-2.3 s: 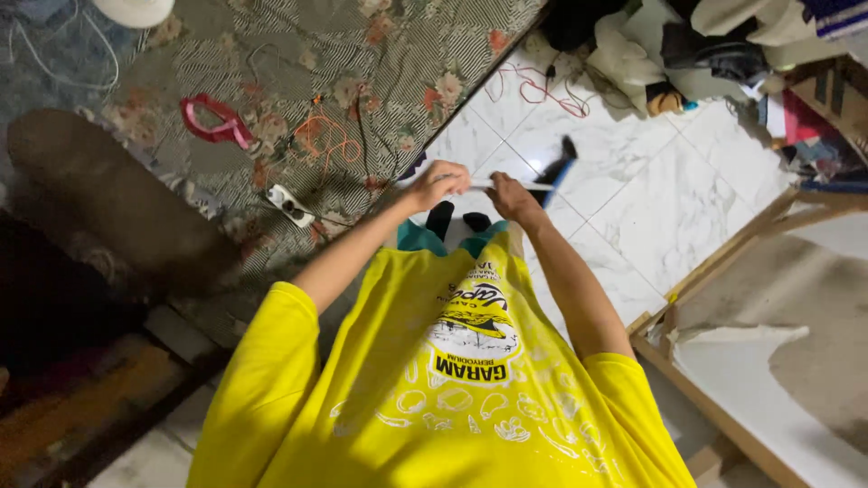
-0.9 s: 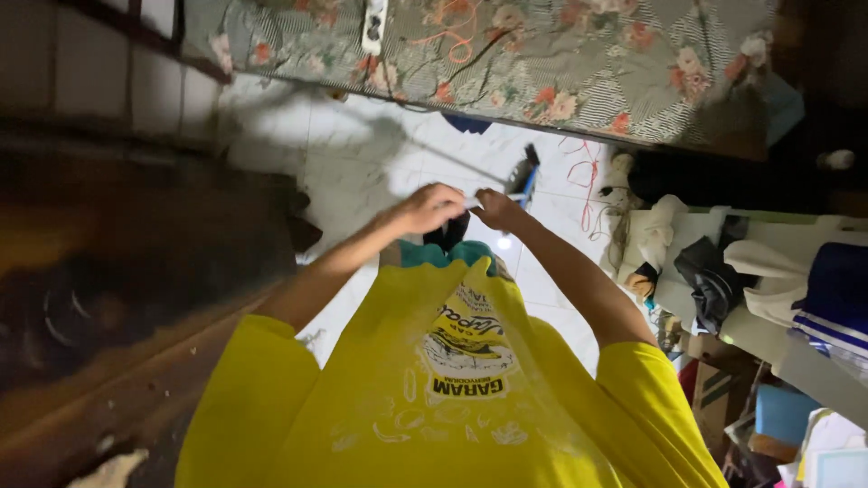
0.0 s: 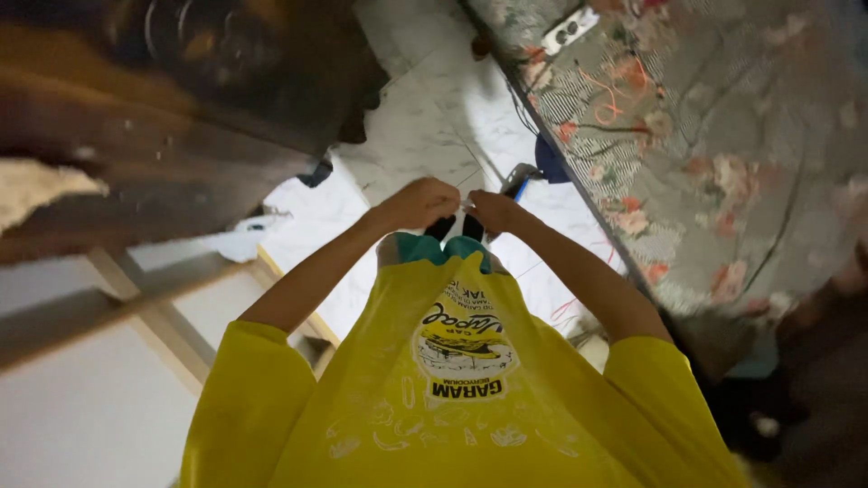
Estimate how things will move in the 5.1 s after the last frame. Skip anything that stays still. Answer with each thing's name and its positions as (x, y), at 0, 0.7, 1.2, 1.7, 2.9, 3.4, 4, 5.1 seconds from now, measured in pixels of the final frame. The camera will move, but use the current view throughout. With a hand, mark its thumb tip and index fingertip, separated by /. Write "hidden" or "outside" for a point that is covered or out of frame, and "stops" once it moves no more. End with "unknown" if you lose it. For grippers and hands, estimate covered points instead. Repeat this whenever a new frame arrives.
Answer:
broom with blue head, black bristles and gray handle: (514, 190) (544, 143) (549, 108) (577, 96) (570, 70) (557, 59) (590, 91) (585, 109)
left hand: (456, 205)/(449, 213) (464, 150)/(456, 156) (472, 133)/(466, 137) (514, 122)/(493, 127) (442, 98)/(451, 108) (455, 104)/(458, 113) (507, 108)/(497, 119) (510, 125)/(496, 136)
right hand: (465, 211)/(473, 203) (487, 146)/(493, 139) (499, 128)/(503, 125) (533, 108)/(533, 103) (501, 92)/(508, 87) (503, 84)/(511, 82) (541, 101)/(545, 97) (533, 116)/(540, 106)

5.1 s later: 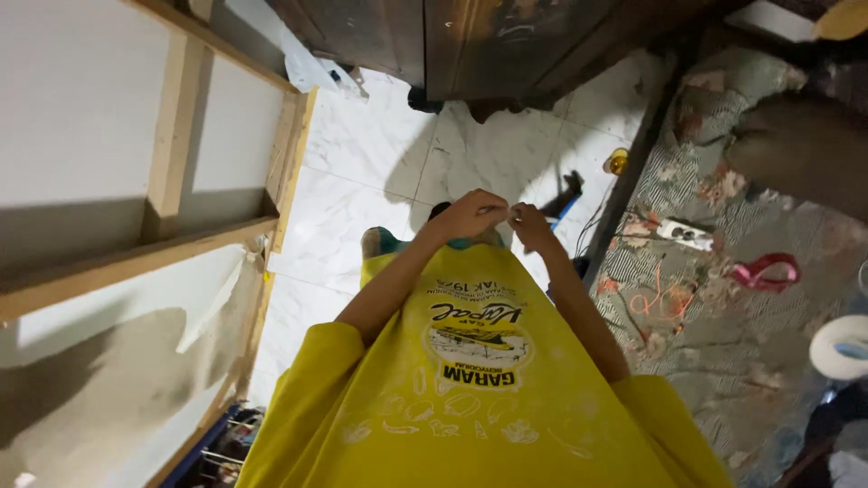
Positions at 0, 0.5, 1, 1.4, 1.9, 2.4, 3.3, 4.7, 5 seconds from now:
broom with blue head, black bristles and gray handle: (553, 210) (533, 169) (507, 151) (499, 122) (461, 167) (448, 186) (434, 168) (420, 144) (399, 188)
left hand: (506, 214)/(493, 224) (466, 187)/(466, 197) (424, 184)/(433, 191) (428, 176)/(438, 179) (421, 251)/(429, 253) (417, 260)/(424, 258) (404, 222)/(411, 228) (396, 223)/(415, 225) (397, 253)/(410, 253)
right hand: (507, 219)/(511, 213) (489, 185)/(499, 183) (464, 165)/(466, 157) (463, 150)/(462, 141) (441, 201)/(443, 190) (443, 205)/(433, 199) (427, 186)/(422, 182) (426, 183)/(419, 175) (420, 212)/(414, 209)

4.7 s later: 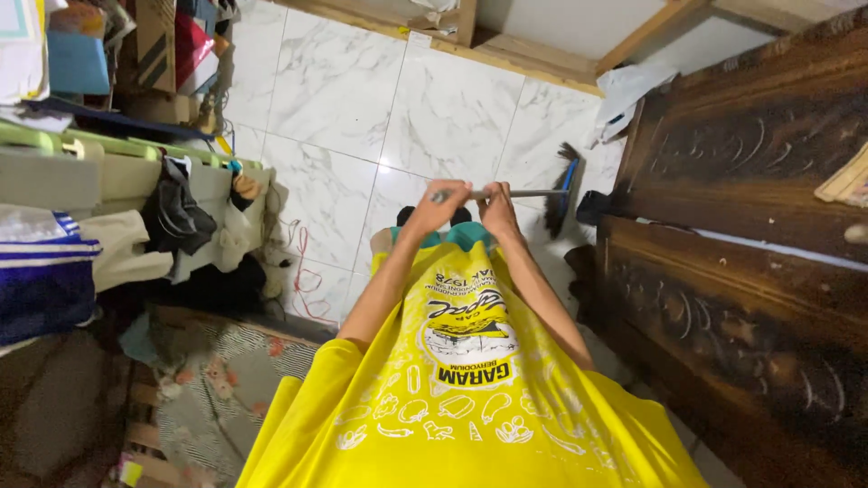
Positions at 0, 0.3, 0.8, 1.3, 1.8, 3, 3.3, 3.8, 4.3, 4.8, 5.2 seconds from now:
broom with blue head, black bristles and gray handle: (529, 192) (488, 178) (475, 187) (415, 194) (356, 195) (383, 197) (318, 188) (342, 196) (346, 186) (308, 202) (342, 169)
left hand: (469, 186)/(465, 202) (444, 192)/(438, 203) (402, 195)/(400, 214) (338, 216)/(344, 220) (309, 234)/(315, 240) (317, 222)/(327, 228) (273, 225)/(287, 228) (282, 245)/(291, 254) (291, 241)/(302, 245) (255, 259)/(268, 255) (292, 232)/(303, 235)
right hand: (478, 196)/(484, 188) (450, 194)/(452, 188) (440, 200)/(439, 190) (384, 216)/(381, 205) (351, 227)/(345, 216) (372, 212)/(370, 203) (326, 218)/(315, 207) (352, 213)/(347, 207) (344, 220)/(341, 210) (319, 232)/(314, 223) (354, 196)/(345, 184)

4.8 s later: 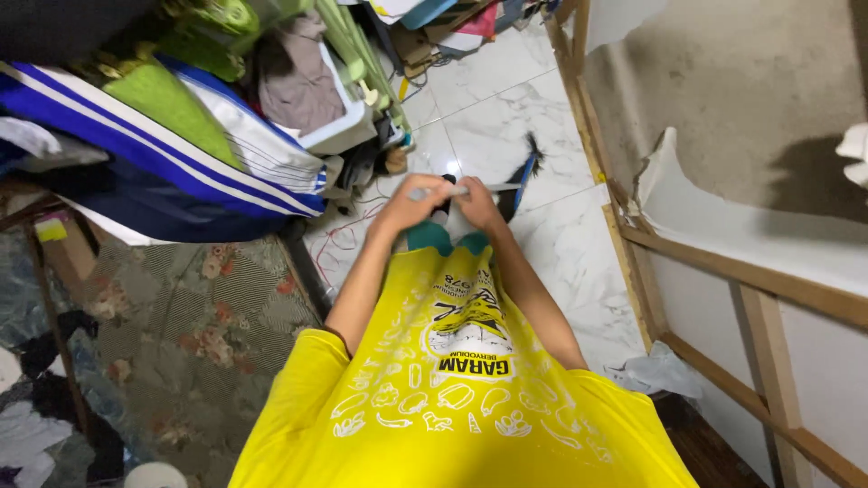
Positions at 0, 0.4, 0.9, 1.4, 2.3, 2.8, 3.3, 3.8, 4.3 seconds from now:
broom with blue head, black bristles and gray handle: (499, 187) (545, 198) (524, 181) (409, 188) (419, 179) (412, 176) (397, 189) (456, 189) (609, 164)
left hand: (447, 189)/(449, 193) (489, 204)/(485, 210) (468, 198)/(470, 192) (364, 236)/(362, 231) (367, 223)/(369, 221) (383, 232)/(381, 230) (358, 243)/(358, 242) (402, 230)/(399, 241) (487, 176)/(491, 156)
right hand: (455, 198)/(458, 187) (501, 205)/(507, 191) (488, 195)/(492, 180) (394, 219)/(387, 207) (395, 211)/(391, 198) (407, 215)/(397, 197) (392, 215)/(385, 209) (425, 219)/(423, 205) (610, 164)/(615, 160)

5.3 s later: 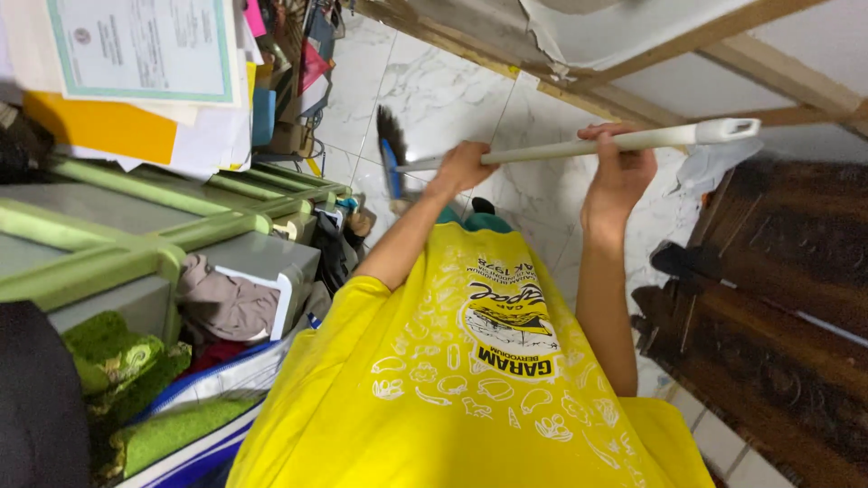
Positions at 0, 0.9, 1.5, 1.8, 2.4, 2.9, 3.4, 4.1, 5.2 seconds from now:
broom with blue head, black bristles and gray handle: (515, 155) (473, 156) (413, 141) (456, 141) (413, 155) (426, 148) (500, 159) (542, 187) (532, 213)
left hand: (499, 164)/(486, 163) (508, 172)/(505, 161) (445, 167)/(448, 153) (487, 173)/(493, 157) (442, 179)/(451, 171) (452, 175)/(458, 164) (513, 188)/(516, 181) (536, 206)/(537, 199) (520, 224)/(520, 211)
right hand: (597, 132)/(600, 132) (567, 164)/(552, 166) (488, 170)/(483, 173) (524, 182)/(522, 183) (489, 177)/(484, 181) (513, 183)/(505, 185) (563, 206)/(562, 209) (613, 245)/(604, 247) (647, 294)/(608, 273)

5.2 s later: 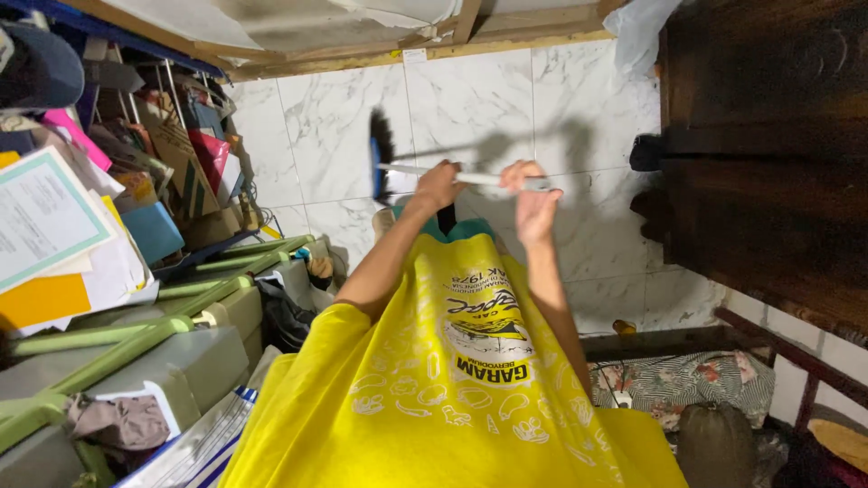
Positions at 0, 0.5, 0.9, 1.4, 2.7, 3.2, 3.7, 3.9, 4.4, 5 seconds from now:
broom with blue head, black bristles and gray handle: (441, 175) (405, 165) (361, 173) (393, 174) (520, 173) (488, 169) (516, 169) (495, 175) (509, 177) (545, 179)
left hand: (465, 186)/(460, 175) (439, 182)/(440, 168) (400, 188)/(400, 174) (422, 191)/(424, 179) (526, 188)/(526, 180) (497, 185)/(500, 180) (531, 191)/(521, 180) (509, 195)/(501, 175) (531, 198)/(523, 184) (551, 201)/(545, 191)
right hand: (556, 188)/(518, 189) (488, 174)/(467, 187) (444, 177)/(430, 193) (493, 189)/(468, 204) (617, 196)/(605, 211) (601, 197)/(590, 209) (660, 193)/(644, 209) (639, 199)/(625, 212) (672, 204)/(656, 225) (685, 219)/(660, 239)

